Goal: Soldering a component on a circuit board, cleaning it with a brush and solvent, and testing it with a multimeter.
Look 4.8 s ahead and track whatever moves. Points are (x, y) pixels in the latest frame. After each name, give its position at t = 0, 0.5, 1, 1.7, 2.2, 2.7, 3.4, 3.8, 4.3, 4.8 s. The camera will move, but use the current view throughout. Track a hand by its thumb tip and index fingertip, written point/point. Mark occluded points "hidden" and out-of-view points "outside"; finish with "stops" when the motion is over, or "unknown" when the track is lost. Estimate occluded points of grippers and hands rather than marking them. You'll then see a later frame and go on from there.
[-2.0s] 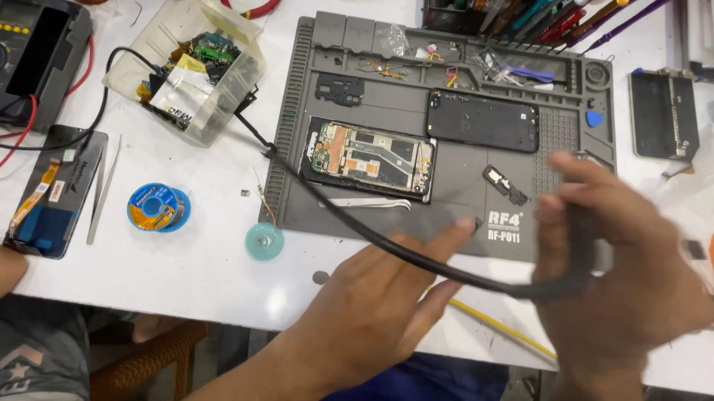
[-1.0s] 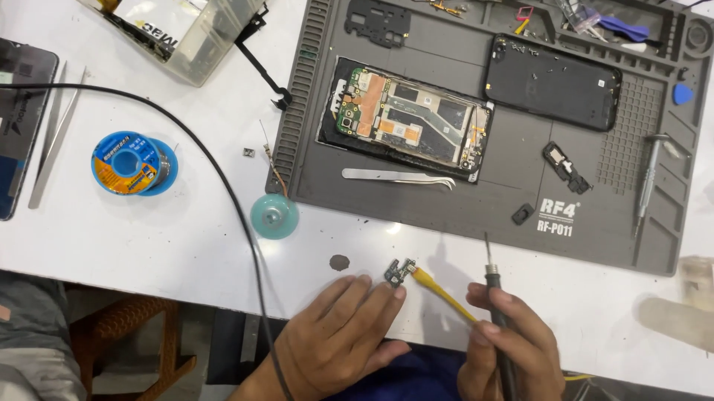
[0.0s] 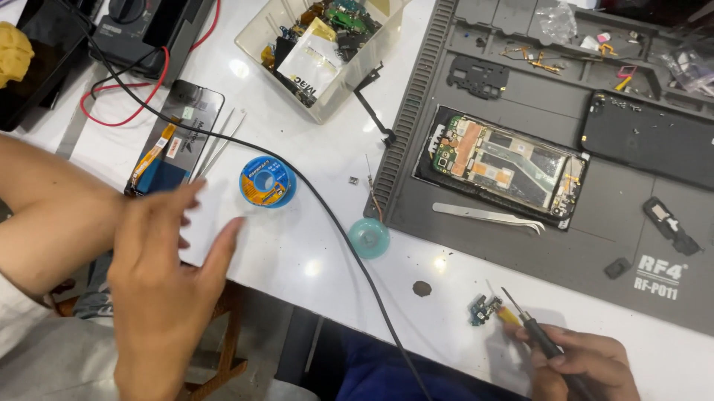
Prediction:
black soldering iron: (552, 351) (568, 359) (580, 380) (591, 397) (581, 397) (569, 386) (573, 385) (566, 385) (565, 383) outside
blue solder wire spool: (267, 182) (265, 195) (315, 210) (361, 260) (379, 273) stops
small circuit board: (483, 310) (483, 310) (483, 310) (483, 310) (483, 310) (506, 332) stops
yellow charging cable: (510, 319) (510, 319) (510, 319) (510, 319) (528, 354) (534, 347) (529, 337) (524, 336) (527, 337) (552, 348)
left hand: (232, 218)/(201, 182) (285, 196)/(280, 182) (317, 251)/(320, 253) (488, 331)/(500, 339) (495, 353)/(510, 347) (497, 364)/(508, 356) (513, 347)/(518, 340) (510, 354)/(516, 345) (508, 353)/(516, 340) (499, 334)/(494, 342)
right hand: (551, 358)/(552, 362) (551, 353)/(561, 368) (558, 361)/(568, 379) (564, 378)/(558, 372) (571, 396)/outside (540, 360)/(533, 346) (507, 364)/(531, 348) (513, 365)/(519, 349) (520, 362)/(526, 353) (600, 400)/(605, 395)

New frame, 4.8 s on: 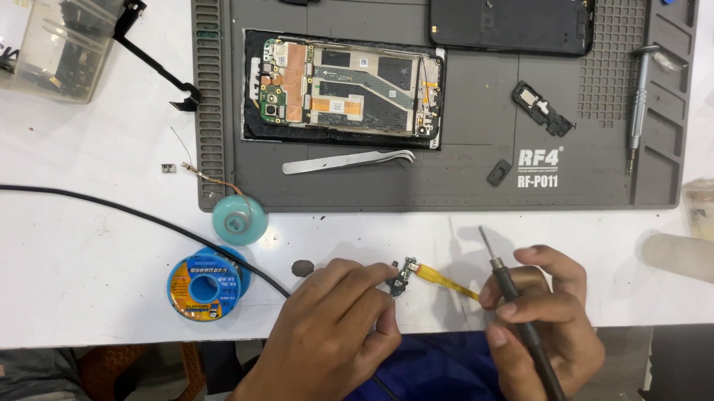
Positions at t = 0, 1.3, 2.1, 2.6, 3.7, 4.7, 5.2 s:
black soldering iron: (523, 323) (524, 327) (460, 300) (475, 308) (464, 341) (457, 336) (456, 336)
small circuit board: (400, 276) (408, 272) (409, 276) (389, 268) (384, 275) stops
yellow charging cable: (448, 283) (450, 279) (434, 274) (559, 330) stops
left hand: (385, 295)/(381, 306) (411, 295)/(401, 299) (398, 304)/(404, 289) (385, 306)/(387, 289) (366, 278)/(366, 288) (369, 279)/(370, 281) (367, 279)/(368, 282)
right hand: (497, 324)/(502, 316) (477, 287)/(469, 270) (422, 269)/(426, 258) (443, 256)/(433, 246) (426, 309)/(438, 311) (414, 305)/(427, 300) (419, 304)/(431, 291)

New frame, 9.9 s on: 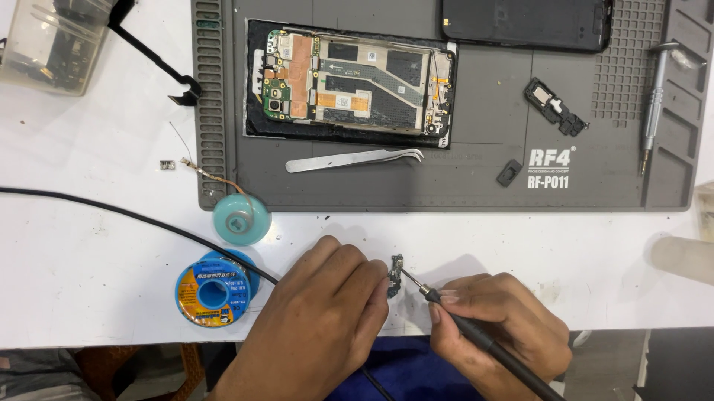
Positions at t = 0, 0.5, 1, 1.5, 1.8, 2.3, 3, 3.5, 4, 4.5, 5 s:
black soldering iron: (474, 332) (471, 334) (475, 341) (470, 339) (465, 355) (458, 367) (450, 364) (458, 362) stops
small circuit board: (395, 275) (395, 275) (395, 275) (402, 296) (405, 298) (396, 288) (397, 290) stops
left hand: (384, 280)/(376, 288) (385, 280)/(378, 283) (386, 284)/(383, 281) (388, 324)/(386, 322) (390, 320)/(380, 321) (377, 319)/(370, 321) (378, 326)/(368, 332) (377, 320)/(368, 333) (378, 315)/(371, 330) stops
right hand: (427, 305)/(443, 302) (426, 305)/(439, 301) (441, 313)/(462, 316) (434, 316)/(457, 310) (436, 330)/(445, 332) (428, 341)/(436, 350) (422, 348)/(428, 355) (424, 342)/(434, 349) (427, 337)/(428, 346) stops

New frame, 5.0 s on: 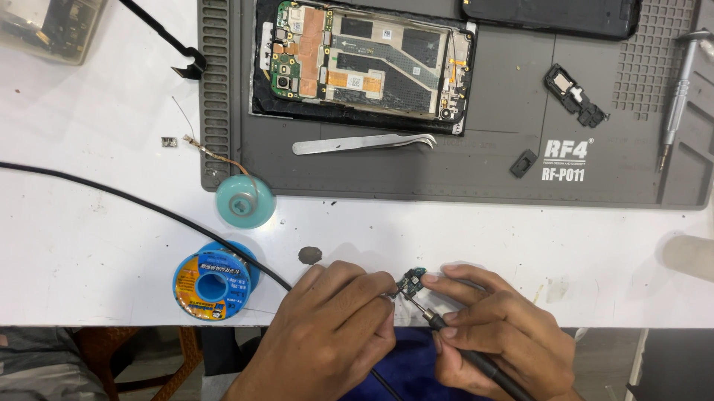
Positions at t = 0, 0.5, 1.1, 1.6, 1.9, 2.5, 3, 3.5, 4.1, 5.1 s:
right hand: (433, 325)/(440, 339) (433, 326)/(440, 338) (434, 327)/(437, 339) (433, 328)/(437, 339) (433, 328)/(445, 338) (431, 327)/(447, 335) (429, 322)/(443, 335) (428, 324)/(443, 332) (430, 325)/(445, 332) (437, 354)/(441, 344)

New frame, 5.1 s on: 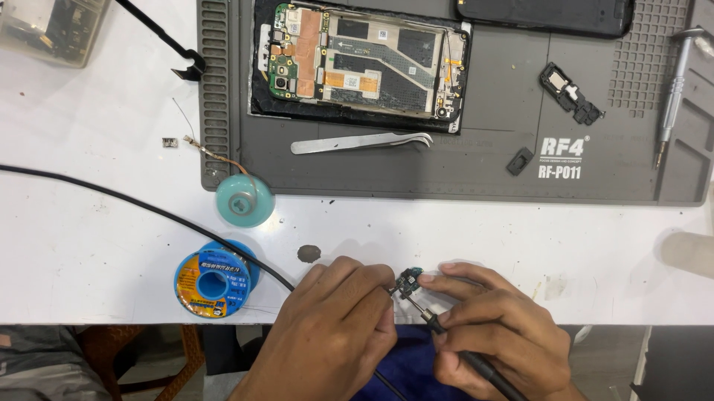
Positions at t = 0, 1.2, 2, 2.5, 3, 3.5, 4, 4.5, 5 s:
left hand: (384, 302)/(385, 303) (379, 309)/(378, 314) (381, 307)/(384, 303) (358, 305)/(378, 295) (368, 308)/(380, 291) (375, 308)/(380, 293) (374, 308)/(381, 291) (382, 311)/(382, 294) (383, 309)/(383, 292)

